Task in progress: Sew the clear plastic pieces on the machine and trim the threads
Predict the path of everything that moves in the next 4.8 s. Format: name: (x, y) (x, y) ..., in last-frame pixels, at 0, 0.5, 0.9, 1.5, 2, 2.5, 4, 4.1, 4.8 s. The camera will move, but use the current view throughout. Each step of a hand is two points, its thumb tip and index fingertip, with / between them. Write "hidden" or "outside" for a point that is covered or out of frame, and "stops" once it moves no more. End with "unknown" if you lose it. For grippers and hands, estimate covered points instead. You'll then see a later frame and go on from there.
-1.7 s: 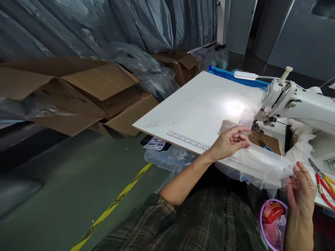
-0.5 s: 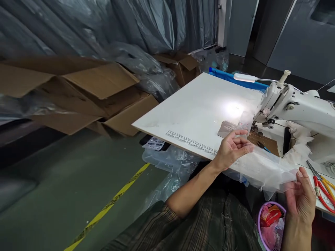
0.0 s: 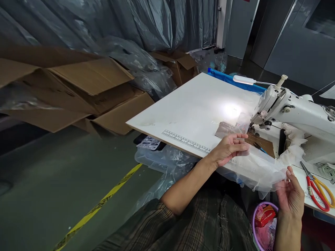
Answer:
long translucent white plastic strip: (254, 168) (254, 166) (260, 164) (249, 163) (250, 159) (238, 164) (201, 162) (201, 164) (231, 175)
small translucent white plastic piece: (272, 174) (271, 173) (274, 170) (257, 169) (289, 156) (298, 144) (288, 156) stops
blue thread snips: (260, 148) (260, 148) (260, 148) (260, 148) (260, 148) (260, 148) hidden hidden (252, 185)
left hand: (252, 147)/(247, 137) (257, 148)/(248, 132) (258, 143)/(250, 132) (258, 141)/(249, 133) (261, 154)/(259, 145) (232, 156)/(225, 157) unknown
right hand: (286, 170)/(288, 167) (284, 169)/(286, 166) (283, 164)/(287, 160) (260, 164)/(261, 161) (304, 154)/(298, 161) (303, 141)/(301, 145) (191, 173)/(200, 160) (194, 168)/(201, 158) (239, 180)/(240, 175)

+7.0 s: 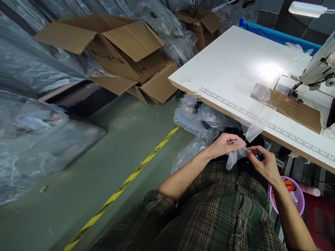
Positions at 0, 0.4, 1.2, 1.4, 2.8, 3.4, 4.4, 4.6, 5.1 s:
long translucent white plastic strip: (237, 153) (235, 151) (232, 152) (233, 153) (251, 158) (245, 156) (254, 153) (250, 154) (232, 151)
blue thread snips: (259, 155) (255, 139) (251, 140) (253, 140) (266, 159) (273, 156) (277, 158) (274, 159) (260, 148)
left hand: (247, 147)/(245, 147) (247, 148)/(240, 149) (244, 148)/(236, 149) (244, 151)/(238, 151) (257, 149)/(252, 149) (252, 138)/(247, 141) (257, 147)/(251, 149) (255, 150)/(250, 148) (243, 147)/(242, 146)
right hand: (246, 151)/(245, 152) (239, 138)/(242, 142) (238, 140)/(241, 144) (240, 138)/(243, 144) (252, 156)/(251, 159) (259, 154)/(256, 158) (261, 152)/(261, 155) (260, 152)/(258, 155) (255, 149)/(247, 144)

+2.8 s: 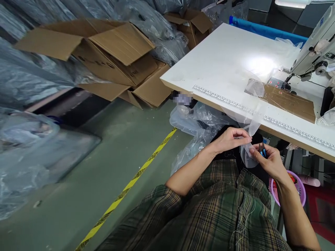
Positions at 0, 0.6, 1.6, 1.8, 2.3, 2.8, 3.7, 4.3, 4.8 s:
long translucent white plastic strip: (249, 151) (243, 149) (251, 147) (247, 147) (230, 146) (227, 145) (226, 160) (243, 128) (246, 130)
blue thread snips: (263, 151) (270, 147) (274, 149) (271, 150) (257, 141) (242, 140) (246, 153) (268, 145) (261, 142)
left hand: (253, 142)/(250, 142) (248, 131)/(244, 135) (253, 139)/(248, 143) (252, 143)/(247, 142) (240, 141)/(239, 141) (237, 142)/(237, 143) (237, 152)/(236, 155) (244, 132)/(243, 134) (242, 148)/(241, 153)
right hand: (249, 149)/(249, 153) (256, 147)/(254, 151) (258, 144)/(259, 148) (256, 145)/(256, 148) (252, 142)/(244, 139) (240, 134)/(241, 148) (232, 155)/(236, 159) (259, 139)/(251, 138) (248, 138)/(247, 144)

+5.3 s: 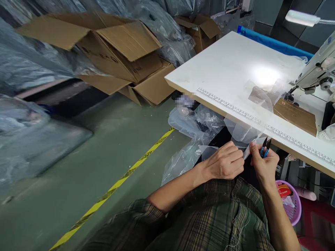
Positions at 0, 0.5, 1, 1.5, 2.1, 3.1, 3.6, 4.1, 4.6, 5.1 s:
long translucent white plastic strip: (248, 138) (264, 137) (257, 76) (260, 74) (260, 74) (262, 75) (263, 74) (264, 73) (264, 73) (262, 73)
blue thread snips: (265, 148) (296, 128) (285, 63) (285, 67) (285, 70) (288, 67) (287, 70) (288, 70) (288, 69) (282, 63)
left hand: (246, 160)/(237, 167) (281, 121)/(279, 125) (269, 55)/(264, 59) (269, 56)/(267, 59) (270, 54)/(268, 59) (265, 58)/(266, 62) (274, 52)/(271, 51) (272, 52)/(270, 51) (269, 55)/(270, 52) (265, 54)/(270, 47)
right hand: (252, 140)/(250, 151) (276, 123)/(276, 139) (276, 52)/(275, 67) (281, 62)/(275, 70) (281, 64)/(275, 75) (280, 59)/(274, 68) (278, 62)/(276, 66) (279, 63)/(276, 65) (280, 62)/(275, 65) (274, 61)/(269, 64)

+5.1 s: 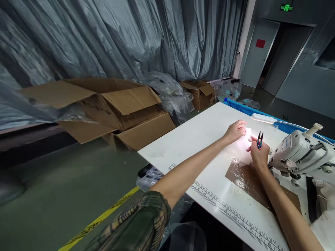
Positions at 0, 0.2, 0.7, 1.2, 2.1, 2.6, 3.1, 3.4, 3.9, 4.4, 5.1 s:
long translucent white plastic strip: (243, 145) (240, 149) (215, 243) outside outside outside outside outside outside (229, 238) outside
blue thread snips: (260, 140) (253, 150) outside outside outside outside outside outside outside outside outside
left hand: (244, 130)/(248, 124) (245, 128)/(247, 122) (205, 207)/(213, 201) outside outside outside outside outside outside/(201, 242) (227, 241)/(225, 231) outside
right hand: (252, 140)/(249, 137) (251, 152)/(251, 150) outside outside outside outside outside outside outside outside outside

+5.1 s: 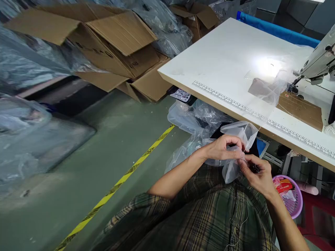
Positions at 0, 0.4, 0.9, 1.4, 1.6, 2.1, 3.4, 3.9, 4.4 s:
long translucent white plastic strip: (236, 152) (226, 157) (227, 157) (225, 157) (229, 158) (234, 157) (232, 160) (238, 161) (237, 161)
blue thread snips: (251, 166) (247, 149) (240, 147) (243, 146) (246, 152) (251, 148) (251, 158) hidden hidden
left hand: (246, 158)/(238, 155) (240, 150)/(237, 150) (238, 149)/(236, 151) (238, 148)/(235, 149) (235, 140)/(232, 143) (244, 162)/(245, 153) (241, 158)/(240, 154) (240, 155)/(236, 160) (238, 154)/(235, 159)
right hand: (239, 161)/(234, 164) (247, 152)/(239, 156) (241, 145)/(242, 158) (245, 145)/(239, 154) (245, 150)/(237, 152) (244, 149)/(240, 151) (241, 157)/(241, 159) (245, 155)/(244, 167) (242, 156)/(245, 167)

